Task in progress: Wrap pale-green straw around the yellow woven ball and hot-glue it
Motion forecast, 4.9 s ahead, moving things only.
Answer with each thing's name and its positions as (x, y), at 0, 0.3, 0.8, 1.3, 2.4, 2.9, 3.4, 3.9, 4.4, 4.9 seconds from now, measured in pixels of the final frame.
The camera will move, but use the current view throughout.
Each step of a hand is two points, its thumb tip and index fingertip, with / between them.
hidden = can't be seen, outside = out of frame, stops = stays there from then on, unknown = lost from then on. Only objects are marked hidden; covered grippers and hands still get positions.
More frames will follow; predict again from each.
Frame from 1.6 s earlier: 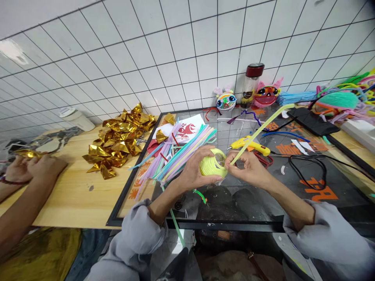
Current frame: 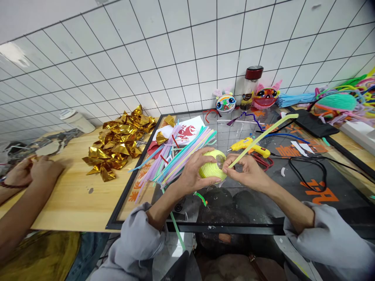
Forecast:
pale yellow-green pipe-cleaner straw: (260, 137) (259, 137) (259, 138) (258, 138) (258, 138) (258, 138) (262, 145) (262, 145) (266, 159) (263, 163)
left hand: (220, 182)/(216, 163) (221, 181)/(217, 164) (220, 180)/(214, 163) (214, 169)/(214, 164) (216, 168)/(214, 164) (215, 167)/(213, 164) (214, 167)/(211, 162) (214, 166)/(214, 162) (211, 164)/(211, 160) (208, 161)/(207, 158)

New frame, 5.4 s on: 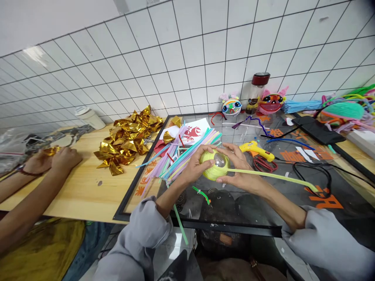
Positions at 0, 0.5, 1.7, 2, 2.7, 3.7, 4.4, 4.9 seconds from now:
right hand: (214, 180)/(213, 150) (213, 182)/(210, 156) (226, 153)/(215, 149) (223, 155)/(211, 156) (221, 155)/(210, 152) (221, 159)/(207, 161) (220, 159)/(206, 160) (222, 157)/(211, 154)

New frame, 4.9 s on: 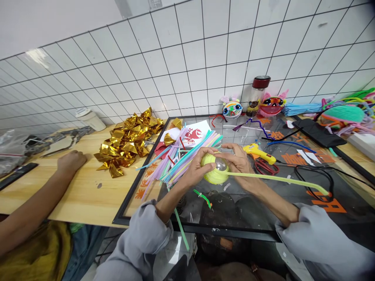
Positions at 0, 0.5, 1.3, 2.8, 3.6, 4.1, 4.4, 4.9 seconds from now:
pale yellow-green pipe-cleaner straw: (277, 179) (274, 184) (278, 180) (245, 138) (245, 146) (245, 148) (256, 150) (261, 148)
left hand: (216, 165)/(213, 157) (216, 165)/(214, 157) (215, 165)/(214, 161) (210, 162)/(209, 158) (209, 161)/(207, 157) (211, 162)/(208, 157) stops
right hand: (223, 159)/(212, 156) (225, 158)/(214, 155) (229, 153)/(225, 151) (220, 161)/(224, 163) (220, 162)/(226, 160) (218, 164)/(225, 158) (218, 164)/(217, 154) (215, 165)/(209, 159)

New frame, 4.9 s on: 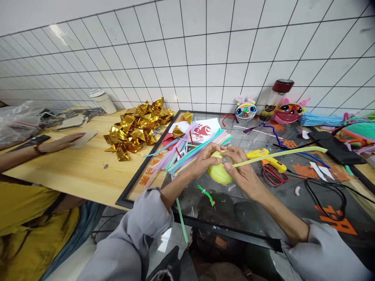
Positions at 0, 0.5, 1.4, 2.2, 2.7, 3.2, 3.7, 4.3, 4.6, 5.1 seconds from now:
pale yellow-green pipe-cleaner straw: (277, 155) (281, 165) (282, 176) (287, 182) (284, 178) (282, 164) (285, 176) (289, 180) (288, 180) (281, 155)
left hand: (221, 162)/(218, 153) (222, 162)/(218, 153) (221, 163)/(218, 153) (221, 162)/(218, 153) (220, 163)/(219, 155) (221, 163)/(219, 161) (222, 162)/(220, 161) stops
right hand: (224, 164)/(218, 157) (225, 166)/(222, 154) (218, 171)/(217, 155) (217, 173)/(216, 155) (220, 170)/(222, 153) (225, 166)/(226, 160) (220, 167)/(220, 156) (219, 169)/(221, 156) (219, 170)/(221, 155) (228, 163)/(220, 155)

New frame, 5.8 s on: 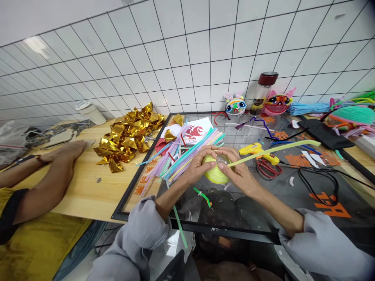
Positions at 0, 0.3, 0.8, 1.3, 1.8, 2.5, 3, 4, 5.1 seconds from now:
pale yellow-green pipe-cleaner straw: (270, 151) (270, 151) (270, 152) (268, 150) (269, 152) (277, 151) (275, 143) (262, 141) (282, 164)
left hand: (217, 163)/(216, 160) (221, 185)/(218, 160) (221, 190)/(222, 162) (220, 189)/(222, 161) (222, 186)/(222, 160) (218, 187)/(219, 159) (220, 188)/(220, 158) (218, 189)/(221, 158) (218, 192)/(222, 161)
right hand: (218, 164)/(213, 155) (219, 164)/(214, 155) (220, 164)/(215, 154) (219, 163)/(215, 152) (218, 165)/(216, 152) (215, 173)/(215, 152) (229, 158)/(227, 161) (226, 162)/(227, 164) (228, 161)/(233, 164)

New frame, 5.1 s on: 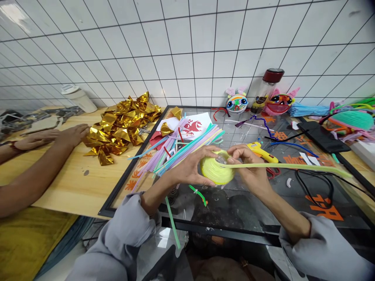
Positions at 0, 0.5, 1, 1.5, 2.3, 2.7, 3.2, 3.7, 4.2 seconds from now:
pale yellow-green pipe-cleaner straw: (284, 165) (291, 168) (291, 174) (282, 164) (283, 165) (283, 160) stops
right hand: (228, 159)/(233, 162) (232, 155)/(228, 158) (226, 162)/(216, 153) stops

